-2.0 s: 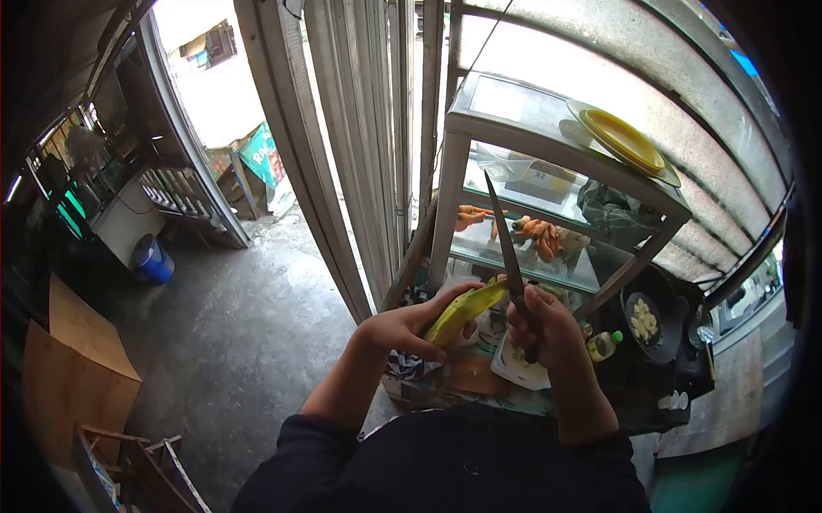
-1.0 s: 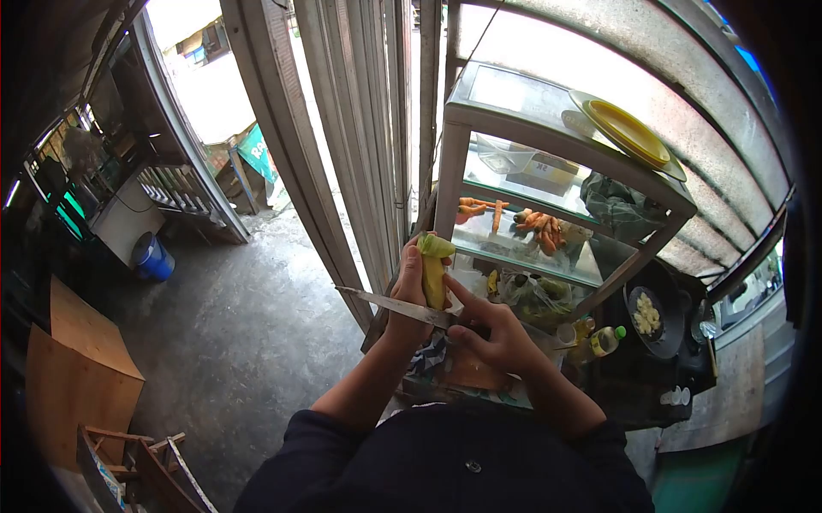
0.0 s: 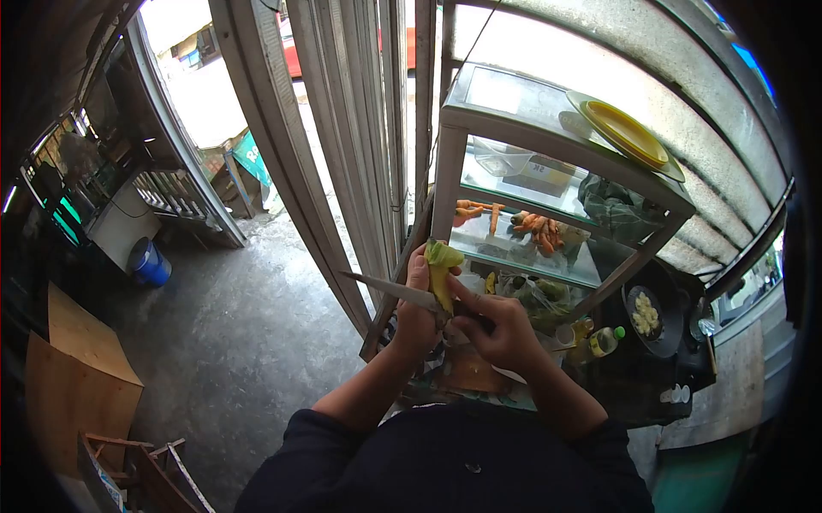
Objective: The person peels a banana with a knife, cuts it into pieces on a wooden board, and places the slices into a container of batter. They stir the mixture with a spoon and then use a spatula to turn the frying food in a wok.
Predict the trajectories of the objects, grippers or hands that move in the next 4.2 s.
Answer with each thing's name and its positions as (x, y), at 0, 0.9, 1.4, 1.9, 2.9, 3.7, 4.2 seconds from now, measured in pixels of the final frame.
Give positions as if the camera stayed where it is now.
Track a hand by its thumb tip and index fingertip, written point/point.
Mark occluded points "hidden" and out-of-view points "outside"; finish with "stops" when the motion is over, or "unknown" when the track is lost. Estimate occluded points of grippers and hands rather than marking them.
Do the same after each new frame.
green banana: (441, 274) (419, 282) (371, 289) (374, 283) (423, 275) (440, 271) (450, 279)
dark-handled kitchen knife: (421, 299) (448, 247) (409, 265) (399, 262) (414, 313) (429, 307) (436, 308)
left hand: (414, 259)/(441, 246) (403, 261)/(430, 255) (346, 274)/(367, 256) (344, 267)/(367, 247) (395, 263)/(421, 265) (437, 246)/(441, 251) (450, 256)/(449, 257)
right hand: (456, 326)/(450, 276) (476, 270)/(460, 247) (429, 282)/(417, 271) (427, 286)/(415, 260) (444, 333)/(442, 294) (463, 326)/(463, 290) (477, 324)/(464, 290)

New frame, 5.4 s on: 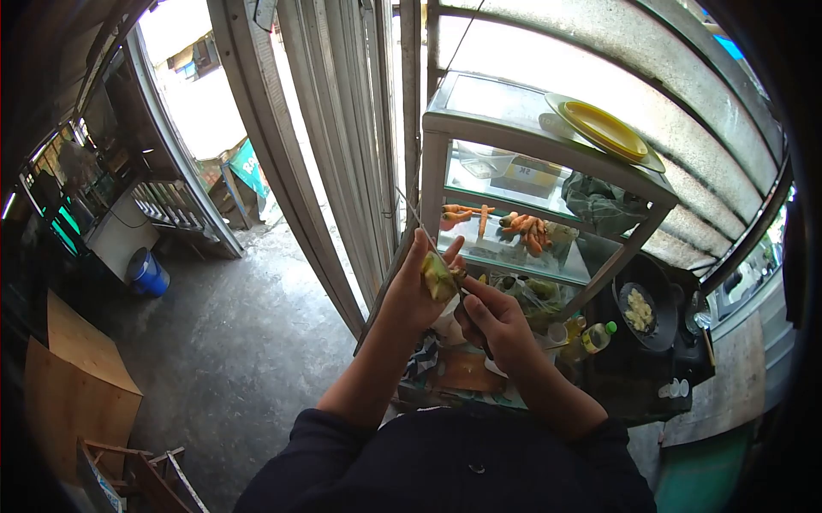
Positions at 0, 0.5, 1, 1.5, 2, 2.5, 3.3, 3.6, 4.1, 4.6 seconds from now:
green banana: (438, 277) (441, 279) (449, 285) (454, 288) (467, 307) (461, 306) (459, 285) (417, 300) (408, 319) (393, 318)
dark-handled kitchen knife: (447, 272) (423, 287) (477, 279) (470, 283) (483, 279) (459, 295) (496, 253) (448, 275) (426, 285) (463, 253)
left hand: (413, 238)/(441, 232) (416, 246)/(456, 258) (419, 261)/(462, 272) (467, 307)/(463, 274) (476, 303)/(465, 293) (453, 274)/(482, 283) (444, 290)/(458, 292) (425, 321)/(424, 307) (417, 337)/(402, 316) (407, 333)/(397, 318)
right hand: (468, 298)/(451, 278) (446, 312)/(435, 293) (486, 283)/(470, 268) (482, 291)/(465, 277) (494, 296)/(476, 281) (481, 320)/(465, 303) (503, 265)/(491, 254) (461, 277)/(446, 270) (405, 309)/(410, 303) (413, 287)/(417, 285)

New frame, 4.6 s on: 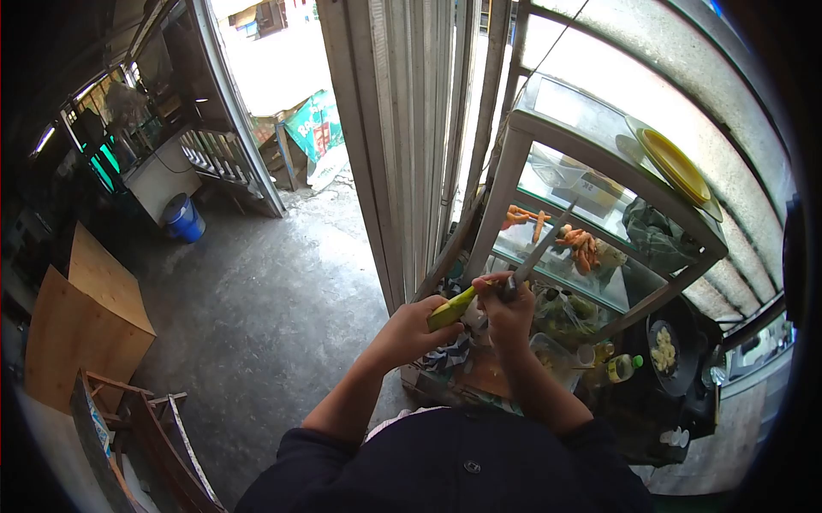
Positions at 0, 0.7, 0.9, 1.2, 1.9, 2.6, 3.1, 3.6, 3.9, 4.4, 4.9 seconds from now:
green banana: (448, 312) (425, 319) (420, 312) (417, 292) (350, 282) (378, 257) (464, 259) (506, 272) (529, 286) (569, 319) (575, 328)
dark-handled kitchen knife: (532, 260) (555, 270) (558, 272) (553, 268) (594, 255) (491, 262) (451, 320) (482, 320) (505, 324) (554, 336) (568, 326)
left hand: (460, 330)/(451, 312) (437, 336)/(433, 317) (431, 331)/(430, 311) (420, 301)/(427, 289) (354, 281)/(369, 276) (358, 251)/(374, 231) (450, 241)/(470, 230) (484, 238)/(516, 243) (511, 251)/(541, 256) (564, 280)/(590, 295) (574, 295)/(596, 307)
right hand: (476, 284)/(480, 283) (488, 294)/(495, 291) (485, 296)/(494, 291) (479, 295)/(489, 292) (527, 279)/(537, 278) (479, 270)/(473, 264) (483, 336)/(486, 275) (512, 341)/(527, 276) (532, 349)/(546, 295) (571, 365)/(591, 311) (582, 358)/(605, 310)

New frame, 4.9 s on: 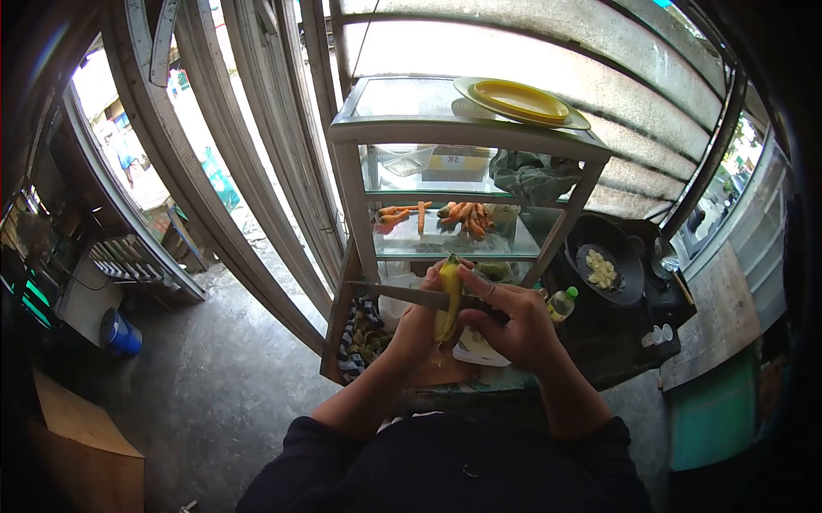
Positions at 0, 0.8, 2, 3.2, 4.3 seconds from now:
green banana: (448, 298) (394, 304) (312, 315) (332, 300) (357, 310)
dark-handled kitchen knife: (432, 299) (375, 291) (339, 272) (326, 321) (334, 286)
left hand: (429, 269)/(466, 269) (376, 280)/(404, 290) (293, 300)/(311, 294) (307, 285)/(335, 280) (332, 296)/(361, 288)
right hand: (464, 322)/(462, 269) (405, 305)/(398, 264) (360, 295)/(343, 268) (354, 333)/(334, 295) (367, 308)/(351, 271)

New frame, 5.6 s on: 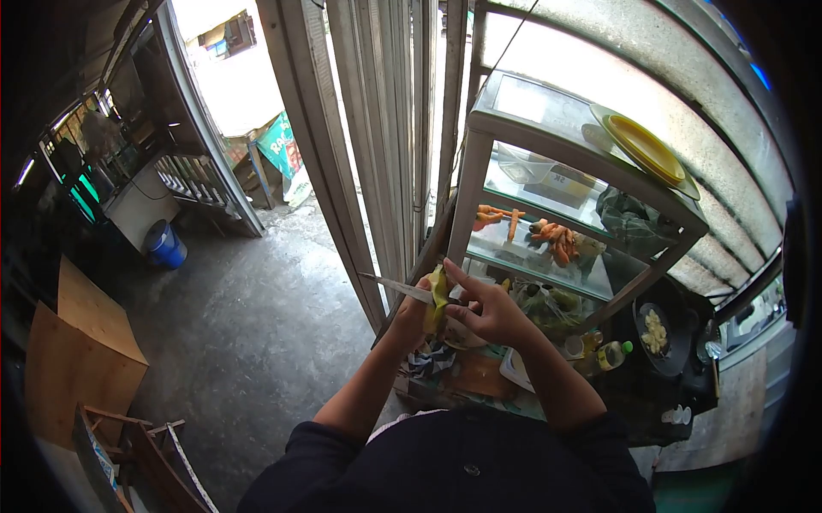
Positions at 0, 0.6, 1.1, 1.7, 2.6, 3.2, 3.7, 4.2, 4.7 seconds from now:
green banana: (435, 303) (433, 304) (435, 309) (438, 291) (414, 276) (432, 280) (442, 286) stops
dark-handled kitchen knife: (424, 296) (420, 294) (427, 289) (437, 259) (424, 295) (427, 313) (431, 322) (434, 311) (432, 300)
left hand: (418, 276)/(448, 281) (416, 281)/(443, 290) (421, 289)/(445, 305) (424, 276)/(444, 283) (407, 273)/(418, 262) (420, 276)/(444, 273) (426, 269)/(451, 281) stops
right hand: (452, 311)/(448, 264) (445, 311)/(444, 268) (450, 303)/(442, 268) (455, 278)/(446, 262) (439, 310)/(436, 270) (453, 326)/(445, 285) (456, 333)/(454, 274) (457, 329)/(457, 273) (454, 322)/(455, 279)

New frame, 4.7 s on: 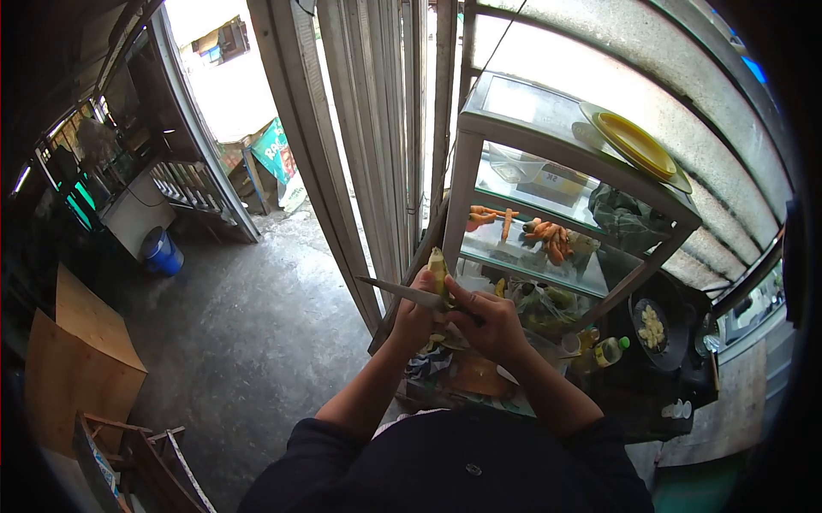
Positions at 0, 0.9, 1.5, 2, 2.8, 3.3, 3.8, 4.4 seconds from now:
green banana: (438, 282) (446, 296) (446, 300) (397, 292) (413, 282) (422, 289) (428, 287) (431, 284)
dark-handled kitchen knife: (425, 299) (436, 293) (453, 254) (413, 257) (405, 321) (406, 322) (410, 321) (417, 310)
left hand: (422, 273)/(444, 280) (428, 274)/(454, 295) (432, 278)/(460, 286) (378, 272)/(406, 272) (394, 260)/(424, 258) (411, 267)/(438, 268) (412, 264)/(443, 267) (418, 266)/(449, 263)
right hand: (447, 320)/(447, 277) (467, 323)/(458, 273) (475, 289)/(465, 254) (445, 291)/(425, 257) (426, 335)/(423, 282) (430, 337)/(421, 288) (436, 337)/(428, 288) (444, 332)/(436, 281)

